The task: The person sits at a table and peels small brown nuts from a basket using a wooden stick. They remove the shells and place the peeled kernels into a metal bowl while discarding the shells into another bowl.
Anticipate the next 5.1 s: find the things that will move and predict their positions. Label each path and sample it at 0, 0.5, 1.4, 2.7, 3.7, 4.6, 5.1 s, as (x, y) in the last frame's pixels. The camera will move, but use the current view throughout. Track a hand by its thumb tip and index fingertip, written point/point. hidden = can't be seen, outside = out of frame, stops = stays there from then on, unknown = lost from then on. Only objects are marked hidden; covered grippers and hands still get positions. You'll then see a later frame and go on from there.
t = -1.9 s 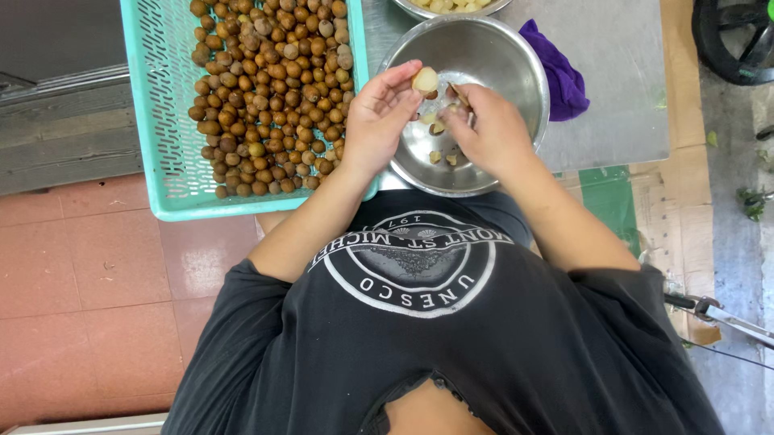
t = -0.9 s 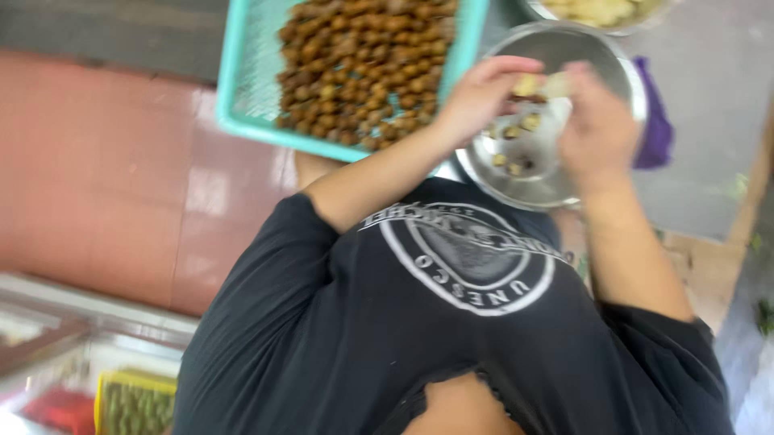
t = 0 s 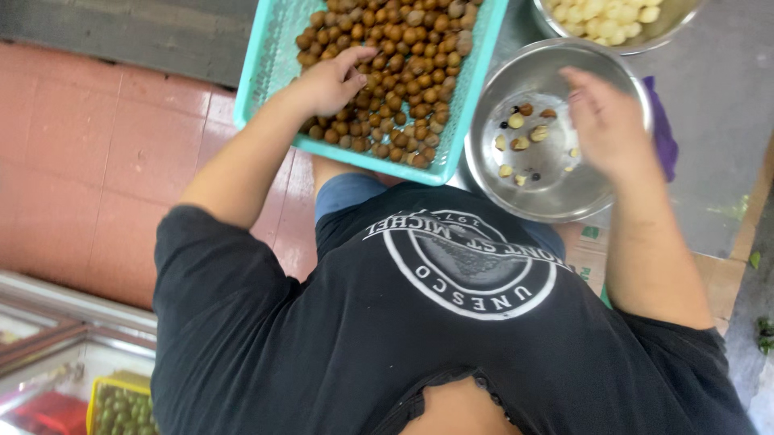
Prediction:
wooden peeling stick: (593, 106) (575, 146) (583, 102) (557, 128) (587, 152) (551, 169) (570, 172)
small round longan: (356, 73) (500, 95) (506, 165) (540, 106) (531, 116) (516, 153) (518, 127)
left hand: (365, 83)/(372, 68) (491, 97)/(509, 84) (516, 150)/(520, 157) (531, 118)/(550, 90) (523, 114)/(530, 111) (523, 135)/(509, 148) (517, 111)/(520, 137)
right hand: (569, 101)/(563, 74) (529, 130)/(520, 86) (568, 108)/(563, 84) (561, 136)/(557, 124) (551, 134)/(559, 134) (536, 161)/(522, 167) (551, 146)/(536, 157)

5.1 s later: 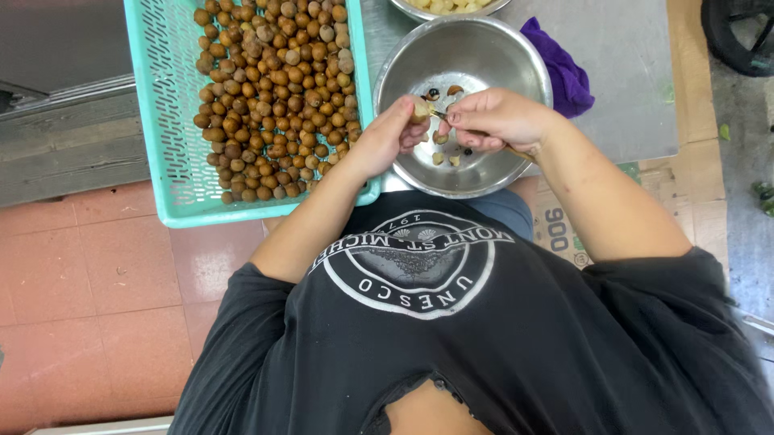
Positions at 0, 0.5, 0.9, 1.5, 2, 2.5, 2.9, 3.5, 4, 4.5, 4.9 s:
wooden peeling stick: (481, 133) (448, 99) (455, 90) (476, 111) (473, 114) (504, 50) (475, 126) (505, 159) (526, 110) (529, 124) (491, 159)
small round longan: (418, 110) (425, 101) (413, 77) (418, 81) (421, 91) hidden hidden hidden hidden hidden hidden
left hand: (410, 97)/(425, 119) (419, 110)/(423, 87) (407, 88)/(408, 63) (409, 92)/(405, 75) (405, 90)/(408, 84) (429, 99)/(430, 78) (403, 96)/(403, 75) (236, 136)/(234, 131) (288, 144)/(289, 133) (305, 86)/(305, 78) (342, 90)/(339, 75)
right hand: (453, 116)/(447, 131) (439, 100)/(434, 91) (438, 97)/(437, 96) (442, 103)/(422, 60) (436, 99)/(418, 69) outside/(484, 9) (482, 73)/(477, 90) (534, 122)/(507, 142) (544, 86)/(530, 80) (546, 93)/(529, 79) (478, 141)/(465, 116)

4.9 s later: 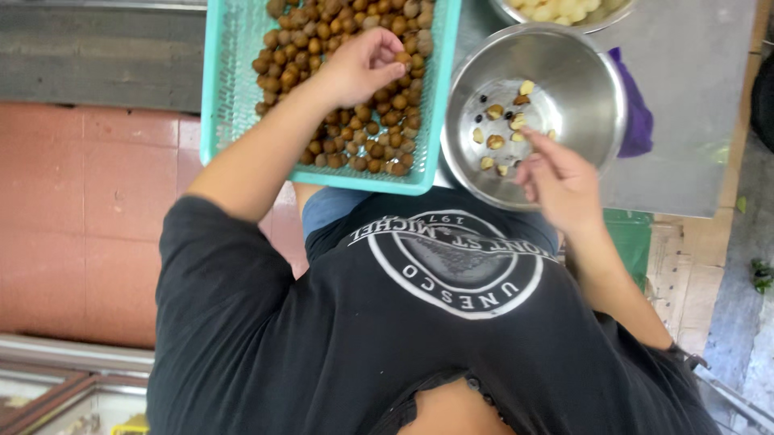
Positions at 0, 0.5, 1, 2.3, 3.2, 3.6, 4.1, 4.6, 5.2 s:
wooden peeling stick: (542, 175) (553, 134) (535, 140) (495, 112) (522, 124) (509, 113) (516, 129) (540, 149) (553, 152)
small round longan: (402, 59) (464, 96) (475, 103) (474, 81) (476, 88) (477, 91) (478, 98) (464, 115) (470, 124)
left hand: (405, 66)/(405, 49) (457, 92)/(479, 84) (469, 103)/(481, 110) (471, 97)/(461, 82) (463, 99)/(475, 70) (466, 100)/(479, 72) (471, 104)/(484, 84) (467, 86)/(469, 113) (476, 93)/(474, 122)
right hand: (534, 154)/(527, 125) (495, 126)/(476, 82) (500, 117)/(490, 86) (497, 114)/(492, 77) (505, 127)/(520, 112) (511, 121)/(508, 107) (501, 122)/(502, 111) (489, 131)/(495, 121) (497, 133)/(499, 124)

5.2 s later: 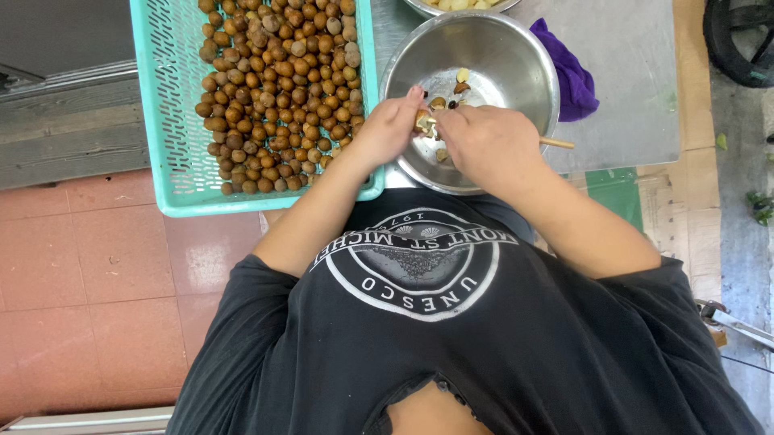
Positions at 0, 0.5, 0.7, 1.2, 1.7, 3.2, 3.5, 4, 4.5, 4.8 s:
wooden peeling stick: (498, 133) (470, 138) (471, 133) (468, 97) (468, 90) (454, 99) (463, 80) (464, 82) (497, 115) (482, 120)
small round longan: (423, 122) (433, 134) (422, 119) (434, 100) (432, 96) (408, 85) (429, 80) (431, 93) (418, 83) (427, 86)
left hand: (420, 92)/(427, 119) (426, 111)/(424, 135) (413, 87)/(423, 131) (427, 109)/(440, 82) (420, 99)/(432, 82) (396, 79)/(405, 67) (415, 89)/(421, 70) (414, 88)/(429, 78) (405, 82)/(418, 64) (416, 90)/(423, 76)
right hand: (442, 126)/(443, 117) (448, 132)/(443, 142) (444, 119)/(437, 138) (454, 105)/(456, 98) (450, 91)/(452, 89) (445, 102)/(449, 101) (442, 89)/(442, 74) (451, 91)/(451, 90) (464, 108)/(461, 72) (445, 112)/(428, 72)

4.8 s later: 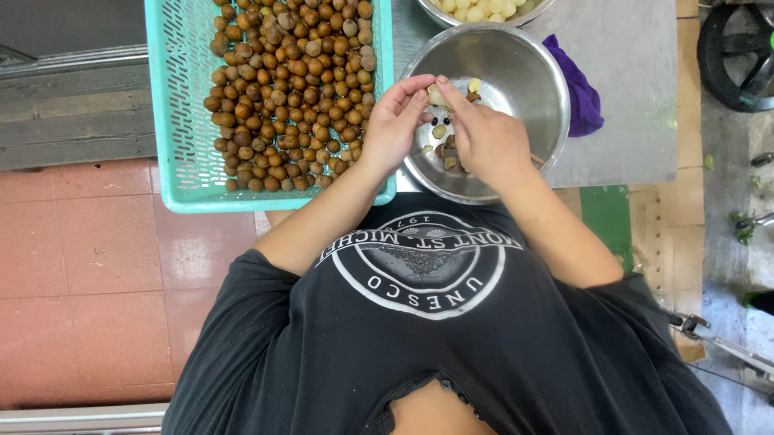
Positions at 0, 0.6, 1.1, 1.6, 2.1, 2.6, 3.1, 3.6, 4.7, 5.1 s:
wooden peeling stick: (490, 130) (487, 122) (453, 111) (508, 30) (519, 114) (493, 133) (459, 133) (450, 136) (460, 136) (468, 120)
small round longan: (437, 94) (438, 113) (449, 106) hidden hidden hidden hidden hidden hidden hidden
small round longan: hidden hidden hidden hidden hidden hidden (352, 25) (376, 102) (399, 111) (422, 118)
left hand: (424, 97)/(431, 84) (427, 104)/(441, 92) (433, 102)/(448, 97) (348, 23)/(348, 17) (317, 152)/(323, 126) (311, 25)/(301, 3) (356, 44)/(351, 20) (359, 106)/(376, 82) (394, 110)/(404, 97) (413, 127)/(423, 92)
right hand: (453, 121)/(439, 81) (463, 125)/(440, 96) (462, 105)/(449, 90) (512, 45)/outside (507, 118)/(517, 69) (490, 139)/(480, 124) (459, 142)/(451, 124) (406, 130)/(383, 93) (423, 128)/(405, 103) (468, 124)/(465, 101)

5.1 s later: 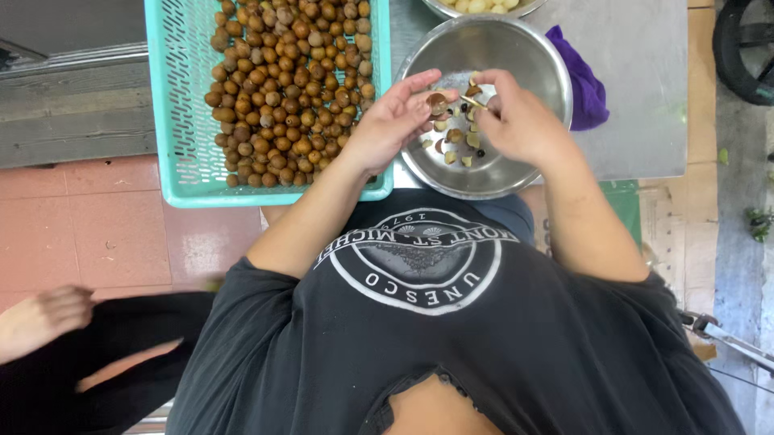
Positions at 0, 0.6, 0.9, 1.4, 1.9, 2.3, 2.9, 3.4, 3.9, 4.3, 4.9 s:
wooden peeling stick: (481, 106) (507, 92) (495, 111) (487, 110) (487, 127) (506, 138) (511, 133) (483, 134) (479, 132) (482, 132) (488, 100)
small round longan: (437, 104) (475, 117) (460, 109) (446, 94) (451, 98) (433, 116) (435, 120) (451, 133) (438, 116) (443, 118) (449, 93)
left hand: (428, 112)/(437, 79) (453, 123)/(476, 105) (450, 113)/(461, 83) (436, 100)/(449, 71) (442, 105)/(454, 81) (442, 82)/(438, 127) (429, 91)/(436, 125) (448, 111)/(435, 140) (435, 91)/(435, 123) (442, 88)/(444, 132) (443, 103)/(450, 82)
right hand: (482, 110)/(479, 87) (490, 95)/(493, 86) (479, 120)/(479, 100) (483, 122)/(491, 94) (470, 122)/(467, 107) (461, 130)/(456, 115) (462, 133)/(457, 121) (467, 136)/(461, 137) (461, 124)/(456, 128) (466, 122)/(460, 126) (474, 110)/(476, 110)

